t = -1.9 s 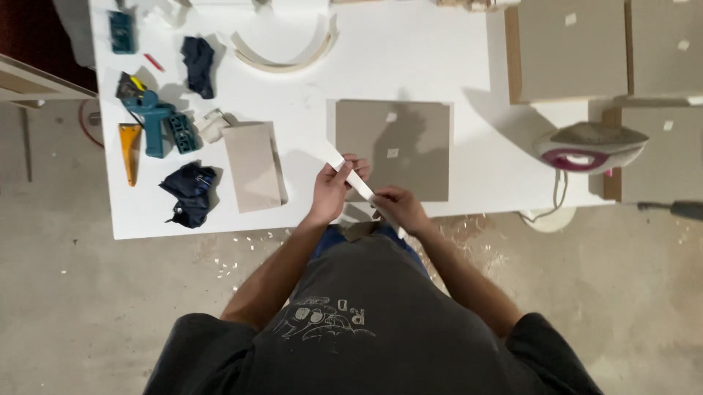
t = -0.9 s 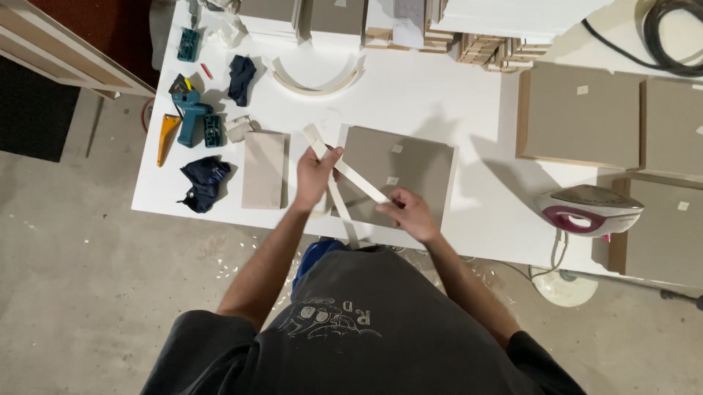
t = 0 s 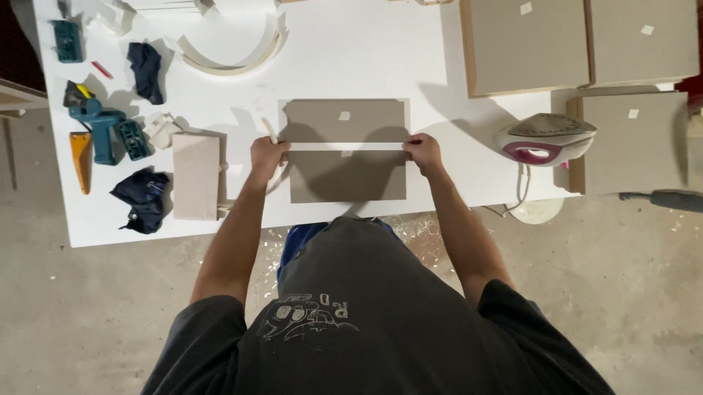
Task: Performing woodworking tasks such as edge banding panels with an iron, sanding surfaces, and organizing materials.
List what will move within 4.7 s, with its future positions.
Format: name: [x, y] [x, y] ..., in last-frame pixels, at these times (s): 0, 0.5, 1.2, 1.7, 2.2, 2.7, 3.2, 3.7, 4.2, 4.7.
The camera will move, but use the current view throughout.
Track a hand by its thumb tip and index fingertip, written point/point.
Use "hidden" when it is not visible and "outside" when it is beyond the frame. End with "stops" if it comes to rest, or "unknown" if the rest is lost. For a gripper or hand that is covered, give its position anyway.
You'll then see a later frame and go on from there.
bunch of white edge banding strips: [344, 146] [341, 155] [292, 143] [265, 159] [299, 142] [383, 61] [373, 56] stops
left hand: [290, 146]/[285, 149] [294, 141]/[295, 137] [290, 123]/[299, 132] [254, 99]/[269, 122] [262, 79]/[278, 92] [293, 141]/[285, 143] [291, 173]/[290, 174] [298, 174]/[294, 177] [284, 198]/[282, 202] [252, 305]/[253, 301]
right hand: [402, 145]/[408, 141] [401, 160]/[400, 153] [306, 139]/[300, 141] [287, 169]/[274, 162] [313, 152]/[308, 159] [378, 66]/[379, 62] [383, 28]/[380, 31] [385, 23]/[387, 20] [442, 219]/[442, 216] [398, 323]/[400, 306]

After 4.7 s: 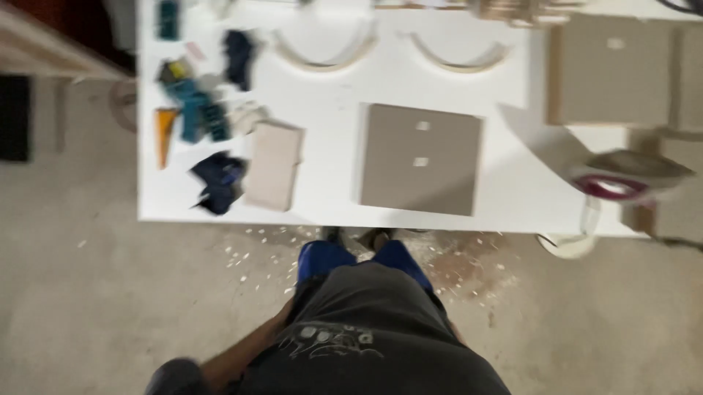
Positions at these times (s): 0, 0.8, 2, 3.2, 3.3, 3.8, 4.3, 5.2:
small beige panel with labeled back: [272, 166] [272, 166] [286, 198] [290, 189] [276, 194] [250, 187] [302, 167] [310, 173]
small brown sanding block: hidden hidden [285, 151] [285, 151] [285, 151] [310, 134] [344, 179] [310, 201]
left hand: [305, 299]/[305, 295] [264, 195]/[256, 205] [243, 178]/[236, 176] [232, 181]/[231, 184] [223, 183]/[222, 185] [213, 196]/[210, 191] [290, 212]/[283, 211] [287, 213]/[280, 219]
right hand: [442, 338]/[445, 321] [351, 202]/[353, 211] [310, 185]/[318, 185] [318, 162]/[329, 174] [305, 155]/[318, 163] [298, 133]/[315, 134] [339, 184]/[347, 177] [294, 206]/[319, 208]

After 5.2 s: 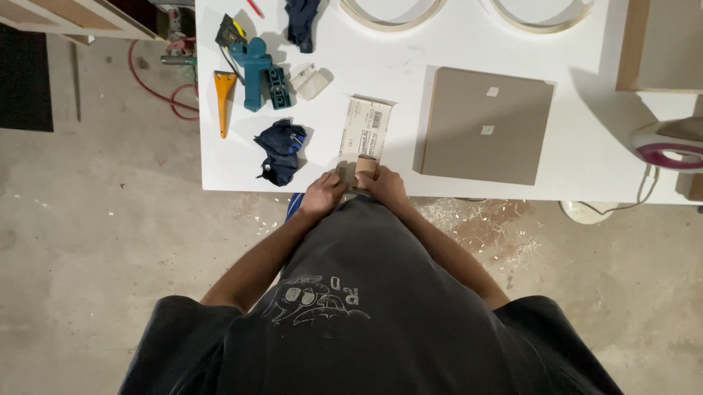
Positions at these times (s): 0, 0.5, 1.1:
left hand: [349, 184]/[341, 191] [347, 185]/[336, 191] [337, 175]/[331, 171]
right hand: [353, 177]/[374, 178] [365, 177]/[377, 181] [350, 175]/[378, 164]

